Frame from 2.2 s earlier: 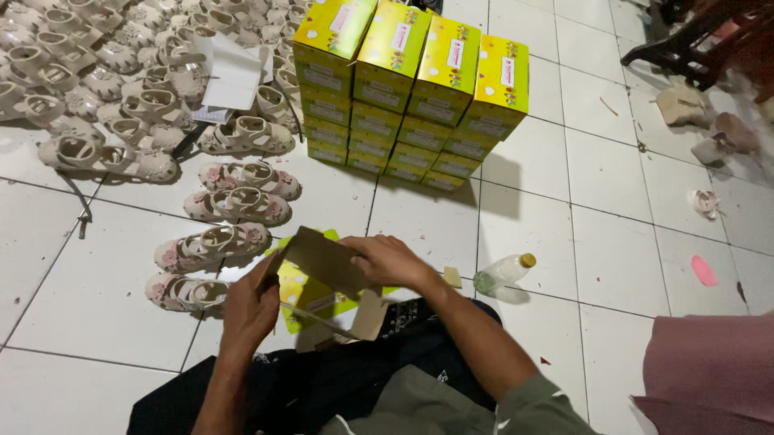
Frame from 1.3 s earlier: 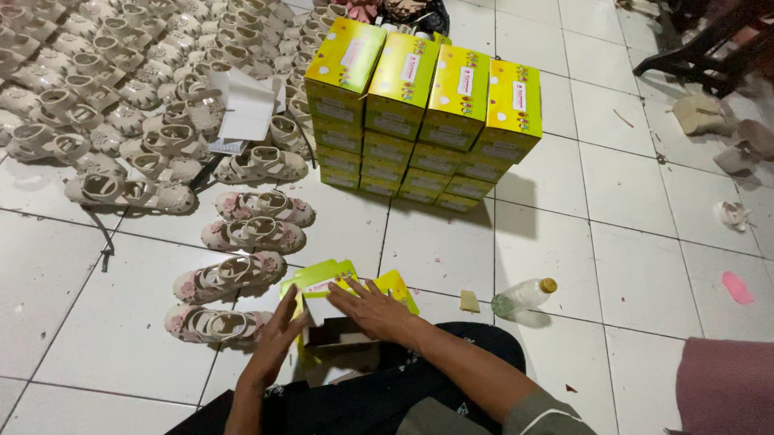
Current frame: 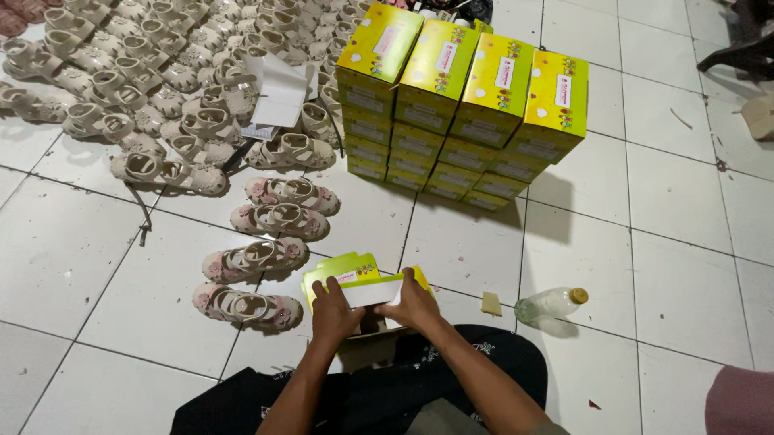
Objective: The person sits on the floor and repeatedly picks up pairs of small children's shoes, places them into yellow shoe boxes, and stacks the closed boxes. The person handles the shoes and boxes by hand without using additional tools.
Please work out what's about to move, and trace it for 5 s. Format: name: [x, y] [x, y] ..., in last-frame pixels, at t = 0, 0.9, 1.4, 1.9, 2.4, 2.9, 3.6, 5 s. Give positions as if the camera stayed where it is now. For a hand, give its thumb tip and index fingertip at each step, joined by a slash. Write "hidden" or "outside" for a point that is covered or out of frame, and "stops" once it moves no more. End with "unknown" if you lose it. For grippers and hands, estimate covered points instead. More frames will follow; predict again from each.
yellow-green shoe box: [373, 307] [372, 307] [371, 308] [363, 282] [376, 334] [352, 339] [376, 308] [363, 305]
white child's shoe with pink flower: [273, 312] [273, 312] [273, 312] [273, 312] [273, 312] [273, 312] [273, 312] [274, 295]
left hand: [363, 308]/[336, 283] [360, 313]/[333, 282] [362, 314]/[319, 285] [363, 306]/[318, 269] [366, 348]/[361, 317] [346, 361]/[354, 330] [370, 288]/[321, 283] [250, 385]/[224, 378]
right hand: [377, 310]/[407, 272] [385, 306]/[400, 283] [390, 304]/[408, 283] [428, 304]/[411, 296] [402, 330]/[372, 329] [419, 323]/[368, 318] [396, 288]/[399, 251] [290, 316]/[282, 290]

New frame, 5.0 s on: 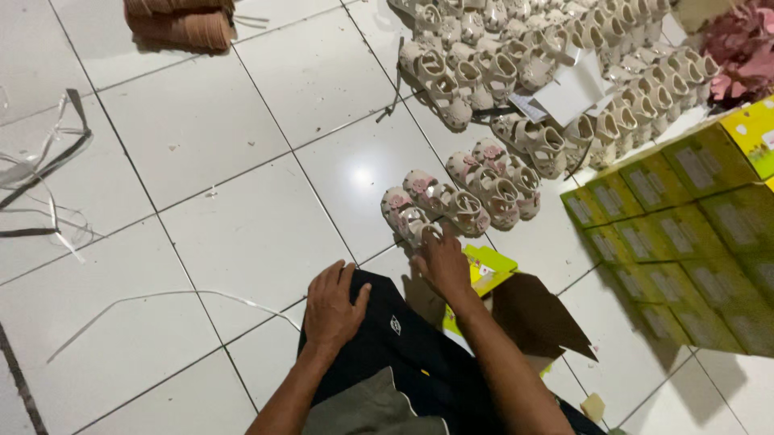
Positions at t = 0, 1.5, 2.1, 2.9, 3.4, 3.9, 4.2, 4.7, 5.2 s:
yellow-green shoe box: [522, 324] [522, 324] [522, 324] [522, 324] [522, 324] [522, 324] [503, 306] stops
white child's shoe with pink flower: [403, 214] [462, 325] [460, 328] [470, 343] [470, 341] [509, 400] [540, 339] [513, 311] [497, 312]
white child's shoe with pink flower: [426, 238] [521, 353] [518, 355] [515, 311] [506, 302] [540, 313] [540, 313] hidden hidden
left hand: [366, 287]/[351, 264] [434, 282]/[469, 298] [436, 285]/[469, 301] [478, 357]/[469, 314] [475, 359]/[475, 315] [468, 425]/[513, 370] [475, 308]/[444, 273] [473, 315]/[449, 280] [472, 317]/[448, 280]
right hand: [416, 261]/[425, 237] [518, 345]/[514, 315] [513, 348]/[511, 318] [504, 316]/[523, 295] [491, 308]/[510, 317] [499, 397]/[488, 369] [535, 364]/[555, 338] [518, 323]/[527, 309] [499, 336]/[509, 314]

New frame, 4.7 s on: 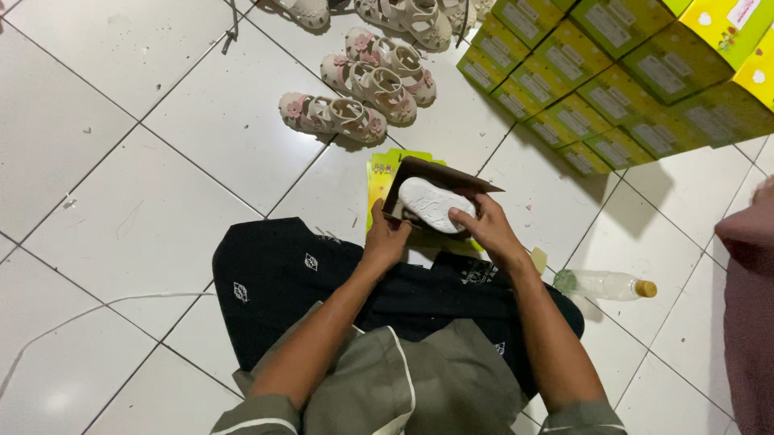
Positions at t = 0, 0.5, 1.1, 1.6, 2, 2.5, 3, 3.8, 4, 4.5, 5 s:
yellow-green shoe box: [433, 203] [433, 203] [433, 204] [432, 203] [432, 202] [402, 262] [398, 269] [398, 270] [397, 269] [391, 262] [395, 262]
white child's shoe with pink flower: [435, 204] [421, 210] [423, 209] [420, 208] [413, 190] [408, 255] [403, 260] [400, 265] [399, 265] hidden hidden
white child's shoe with pink flower: hidden hidden hidden hidden [426, 211] [392, 273] [390, 274] [394, 278] [396, 279] hidden hidden
left hand: [410, 221]/[379, 197] [410, 224]/[379, 198] [411, 224]/[377, 198] [413, 223]/[378, 197] [406, 195]/[380, 177] [399, 240]/[411, 230] [391, 245]/[396, 237] [371, 256]/[392, 230] [375, 249]/[385, 231] [371, 238]/[378, 237] [393, 228]/[397, 224]
right hand: [451, 213]/[460, 196] [438, 232]/[442, 208] [435, 214]/[451, 207] [428, 214]/[434, 199] [468, 205]/[473, 195] [441, 245]/[449, 220] [441, 258]/[433, 240] [434, 248]/[424, 241] [425, 252]/[421, 239] [413, 256]/[414, 242] [412, 240]/[411, 231]

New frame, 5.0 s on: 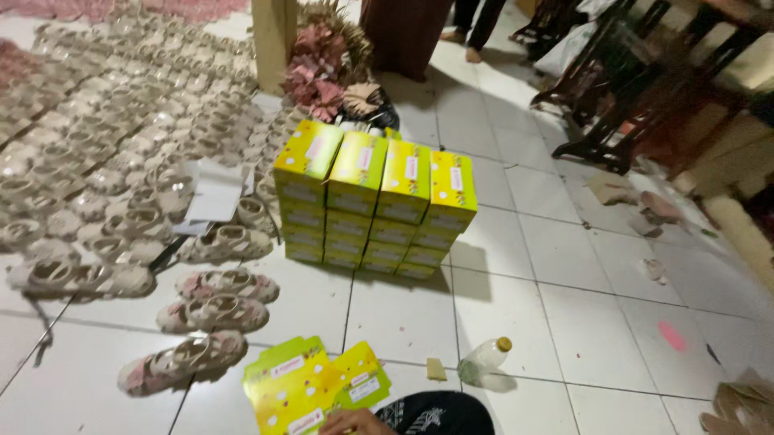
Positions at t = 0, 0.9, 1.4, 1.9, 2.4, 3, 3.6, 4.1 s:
yellow-green shoe box: outside outside [317, 427] [448, 276] [345, 114] [321, 130] stops
left hand: [302, 425]/[306, 417] outside outside outside outside outside/[311, 421] [280, 138]/[293, 146] [280, 142]/[286, 139]
right hand: [320, 428]/[315, 419] outside [339, 416]/[336, 385] [493, 290]/[463, 279] [385, 111]/[365, 119] [327, 161]/[338, 120] [329, 177]/[338, 147] [338, 180]/[349, 143]

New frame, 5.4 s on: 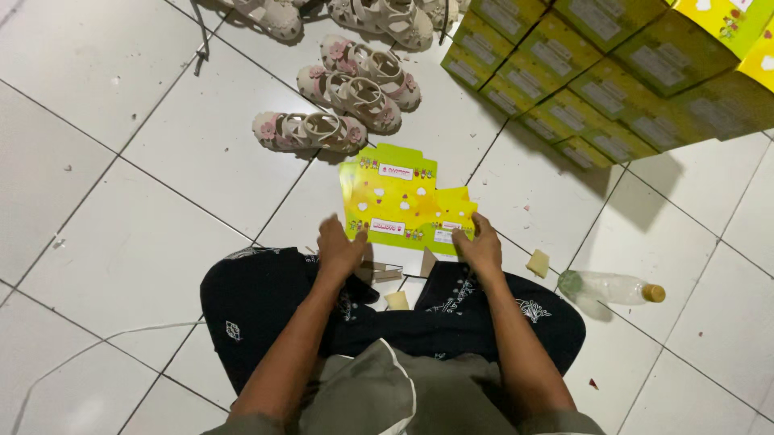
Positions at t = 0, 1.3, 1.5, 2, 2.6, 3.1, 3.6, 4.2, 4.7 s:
yellow-green shoe box: [402, 205] [415, 190] [414, 184] [416, 228] [437, 217] [397, 214] [393, 230] [400, 234] [410, 225]
left hand: [364, 227]/[346, 212] [413, 175]/[407, 146] [410, 167]/[398, 133] [406, 185]/[395, 151] [387, 206]/[385, 176] [363, 220]/[356, 186] [392, 220]/[371, 171] [381, 214]/[369, 183] [387, 215]/[367, 184]
right hand: [454, 226]/[475, 209] [423, 196]/[423, 168] [419, 188]/[422, 161] [428, 190]/[432, 187] [467, 180]/[452, 166] [425, 204]/[387, 173] [423, 222]/[382, 192] [416, 214]/[378, 188] [453, 219]/[457, 186]

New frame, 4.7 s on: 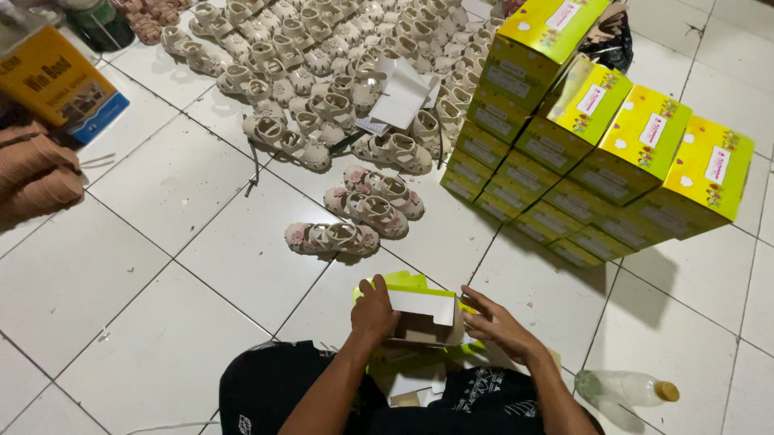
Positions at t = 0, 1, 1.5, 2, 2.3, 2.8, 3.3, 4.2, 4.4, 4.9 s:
yellow-green shoe box: [418, 321] [415, 320] [415, 319] [418, 317] [434, 317] [444, 342] [426, 308] [410, 276] stops
white child's shoe with pink flower: [310, 238] [310, 238] [310, 238] [310, 238] [310, 238] [310, 238] [310, 238] [291, 260] [255, 329] [292, 362]
white child's shoe with pink flower: [356, 238] [356, 238] [356, 238] [356, 238] [356, 238] [356, 238] [356, 238] [334, 263] [324, 301] [389, 347]
left hand: [399, 314]/[380, 283] [401, 312]/[368, 278] [402, 324]/[374, 285] [408, 345]/[396, 280] [416, 326]/[399, 287] [425, 358]/[414, 325] [334, 354]/[311, 323] [303, 310]/[302, 295] [261, 334]/[303, 296] [292, 378]/[334, 330]
right hand: [461, 316]/[463, 285] [431, 323]/[450, 307] [426, 322]/[443, 309] [464, 314]/[456, 312] [473, 328]/[449, 313] [455, 349]/[432, 338] [431, 319]/[431, 300] [336, 284]/[337, 276] [344, 336]/[341, 315] [412, 352]/[408, 327]

